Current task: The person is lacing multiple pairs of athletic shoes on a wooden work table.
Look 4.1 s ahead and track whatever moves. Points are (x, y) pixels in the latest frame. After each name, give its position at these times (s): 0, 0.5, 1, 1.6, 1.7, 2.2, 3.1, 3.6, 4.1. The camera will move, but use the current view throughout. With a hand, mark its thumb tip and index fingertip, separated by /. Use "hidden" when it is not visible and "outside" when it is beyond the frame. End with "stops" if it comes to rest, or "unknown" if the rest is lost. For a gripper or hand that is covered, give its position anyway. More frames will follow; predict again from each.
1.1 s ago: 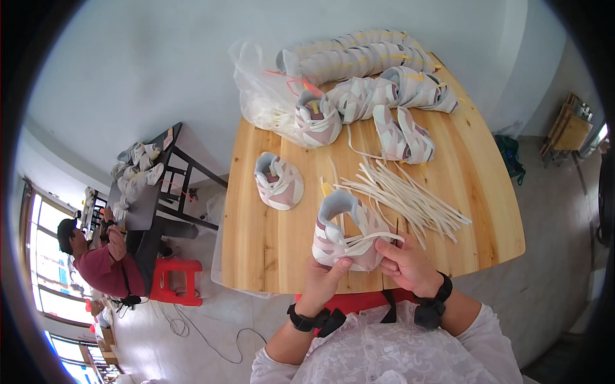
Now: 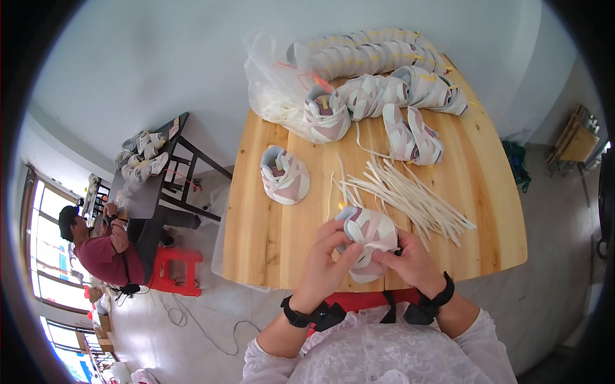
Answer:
dark-handled lacing hook: (397, 252) (392, 236) (393, 229) (384, 255) (382, 259) (375, 279) hidden hidden hidden
white shoelace: (373, 244) (371, 235) (371, 243) (380, 250) (382, 251) (389, 257) (377, 250) (374, 253) (385, 247)
left hand: (359, 248)/(358, 239) (360, 242)/(357, 239) (353, 254)/(359, 243) (363, 254)/(366, 231) (363, 254)/(366, 231) (366, 258)/(366, 238) (365, 256)/(361, 240) (363, 260)/(357, 247) (346, 253)/(344, 234)
right hand: (374, 252)/(372, 235) (380, 235)/(379, 223) (386, 227)/(388, 219) (384, 253)/(381, 250) (382, 252)/(381, 250) (381, 260)/(381, 254) (385, 260)/(382, 255) (377, 263)/(378, 256) (460, 309)/(461, 310)

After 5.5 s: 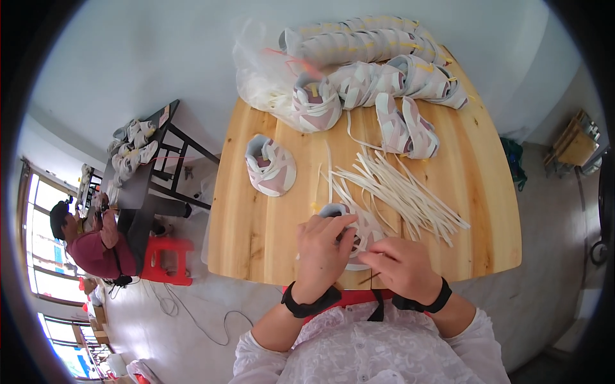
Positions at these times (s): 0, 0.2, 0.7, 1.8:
dark-handled lacing hook: hidden (396, 242) (397, 225) hidden
left hand: (350, 232)/(353, 219) (350, 235)/(356, 221) (341, 240)/(348, 217) (355, 265)/(349, 241)
right hand: (373, 262)/(367, 254) (378, 241)/(376, 230) (380, 226)/(382, 224) (373, 254)/(366, 246)

